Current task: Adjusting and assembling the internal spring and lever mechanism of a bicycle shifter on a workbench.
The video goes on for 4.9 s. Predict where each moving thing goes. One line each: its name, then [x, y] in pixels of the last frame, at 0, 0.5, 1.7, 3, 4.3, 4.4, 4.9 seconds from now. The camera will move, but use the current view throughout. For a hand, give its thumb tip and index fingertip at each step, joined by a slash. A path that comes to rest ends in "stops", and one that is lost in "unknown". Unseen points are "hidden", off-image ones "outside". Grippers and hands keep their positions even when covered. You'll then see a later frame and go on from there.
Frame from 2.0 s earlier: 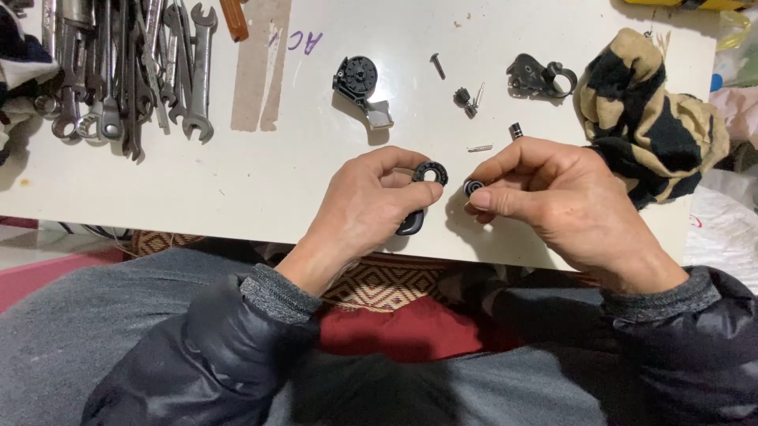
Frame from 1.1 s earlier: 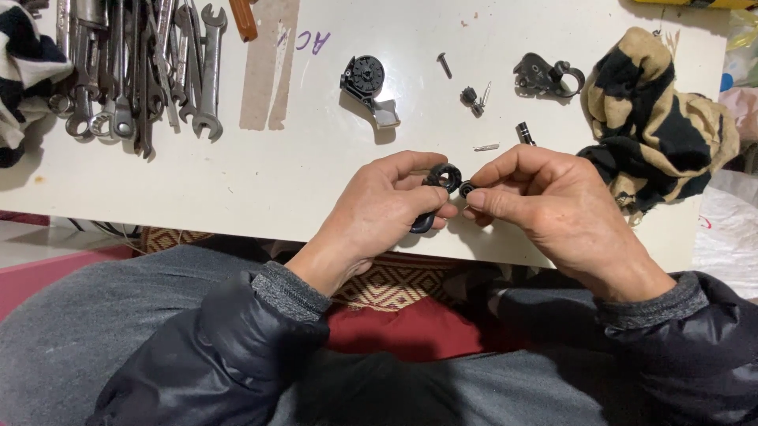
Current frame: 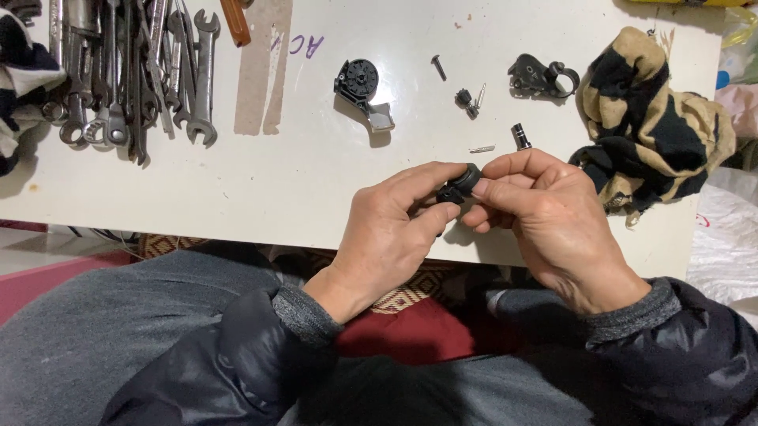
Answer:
black shifter lever with ring head: [455, 189] [456, 188] [436, 181] [449, 193] [441, 199] stops
small round black spring cap: [469, 178] [471, 176] [472, 181] [459, 185] [455, 193] stops
left hand: [454, 208]/[465, 170] [451, 207]/[462, 171] [429, 188]/[439, 160] [446, 200]/[450, 165] [445, 191]/[446, 184] [448, 190]/[444, 184] [444, 188]/[448, 178]
right hand: [477, 187]/[486, 178] [478, 183]/[491, 171] [481, 181]/[494, 171] [482, 179]/[477, 166] [463, 207]/[454, 181] [466, 206]/[457, 182] [469, 203]/[459, 184]

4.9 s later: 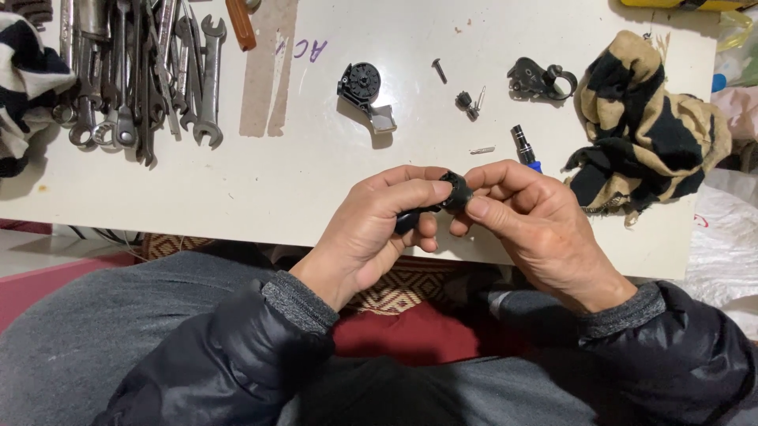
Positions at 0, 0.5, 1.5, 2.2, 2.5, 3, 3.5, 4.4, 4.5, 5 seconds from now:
black shifter lever with ring head: [443, 199] [437, 174] [462, 192] [460, 196] [456, 202] [458, 194] [456, 196] [456, 199] [455, 199] [462, 196]
small round black spring cap: [461, 193] [467, 197] [473, 178] [474, 187] [472, 190] [463, 188] [463, 187] [457, 187] [455, 189] [464, 183]
left hand: [447, 189]/[450, 180] [438, 167]/[442, 150] [476, 208]/[469, 160] [473, 211]/[476, 170] [472, 221]/[478, 151] [458, 202]/[469, 169] [457, 201]/[466, 167] [454, 195]/[448, 162] [453, 198]/[447, 163] [463, 194]/[451, 161]
right hand: [471, 204]/[461, 185] [479, 202]/[465, 185] [488, 189]/[488, 175] [497, 197]/[474, 183] [485, 201]/[474, 186] [477, 199]/[470, 186] [448, 232]/[462, 168] [462, 221]/[473, 173] [471, 219]/[467, 173] [468, 219]/[474, 169]

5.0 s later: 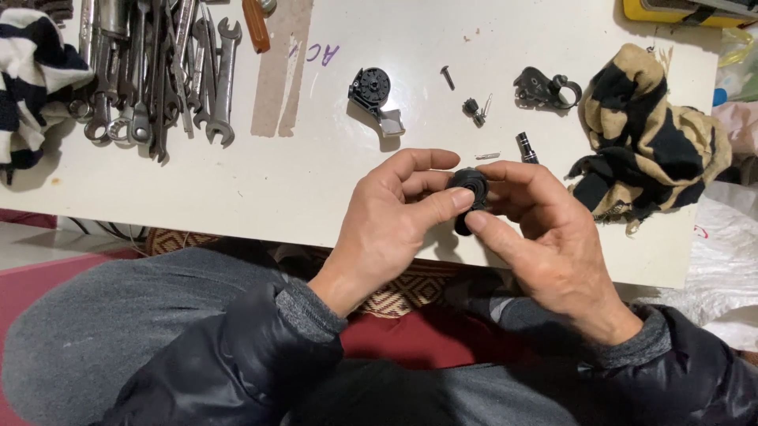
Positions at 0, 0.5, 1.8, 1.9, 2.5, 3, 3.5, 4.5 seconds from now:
black shifter lever with ring head: [468, 198] [473, 167] [488, 169] [489, 170] [491, 171] [489, 172] [489, 172] [469, 184]
left hand: [470, 196]/[458, 164] [470, 199]/[495, 173] [474, 206]/[448, 126] [472, 208]/[448, 128] [472, 211]/[458, 135] [471, 211]/[459, 138] [472, 210]/[461, 140] [470, 209]/[450, 147]
right hand: [474, 221]/[480, 172] [502, 219]/[505, 170] [493, 219]/[513, 162] [493, 220]/[513, 162] [493, 223]/[511, 164] [493, 223]/[510, 165] [492, 222]/[508, 165] [479, 228]/[486, 179]

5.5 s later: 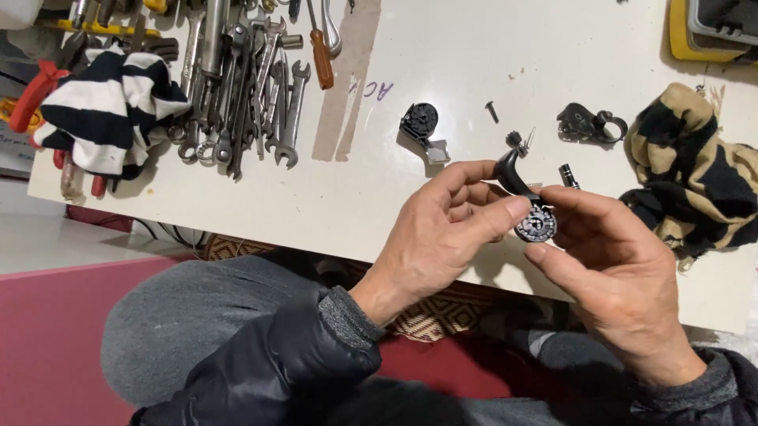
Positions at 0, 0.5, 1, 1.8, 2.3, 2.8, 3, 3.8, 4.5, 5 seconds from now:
black shifter lever with ring head: [527, 204] [529, 213] [537, 206] [581, 193] [591, 197] [580, 210] [577, 211] [561, 219] [563, 223] [568, 220]
round shifter body with gray tab: [422, 129] [422, 129] [422, 129] [422, 129] [429, 132] [457, 140] [470, 145] [494, 199] [503, 208] [546, 224]
left hand: [521, 207]/[508, 171] [501, 195]/[506, 160] [505, 202]/[507, 171] [436, 134]/[398, 105] [429, 137]/[419, 110] [467, 154]/[457, 143] [477, 155]/[468, 152] [498, 203]/[483, 191] [504, 215]/[497, 189] [516, 227]/[531, 196]
right hand: [533, 253]/[548, 195] [555, 246]/[545, 199] [564, 241]/[553, 192] [626, 205]/[604, 157] [643, 201]/[612, 155] [626, 209]/[592, 167] [620, 208]/[586, 170] [598, 213]/[564, 176] [602, 214]/[568, 180] [609, 213]/[577, 176]

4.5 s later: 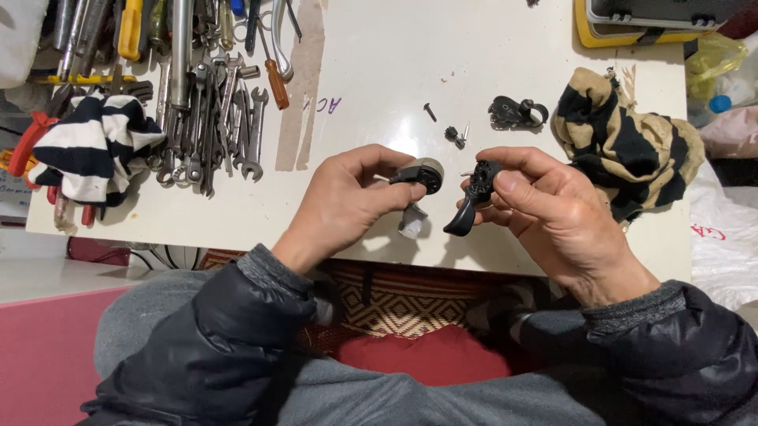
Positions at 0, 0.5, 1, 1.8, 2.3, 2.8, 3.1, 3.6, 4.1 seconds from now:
black shifter lever with ring head: [475, 194] [480, 191] [480, 193] [468, 204] stops
round shifter body with gray tab: [418, 186] [438, 187] [415, 190] [412, 207] stops
left hand: [422, 192]/[418, 172] [422, 197]/[428, 169] [419, 196]/[412, 182] [419, 203]/[421, 190] [428, 211]/[427, 198] [421, 220]/[430, 198] [414, 222]/[431, 196] [422, 233]/[433, 192] [414, 226]/[430, 191]
right hand: [498, 180]/[477, 158] [505, 178]/[485, 154] [501, 180]/[483, 157] [487, 192]/[470, 171] [487, 192]/[470, 174] [485, 193]/[470, 172] [483, 194]/[467, 177] [478, 198]/[462, 179] [478, 198]/[468, 174]

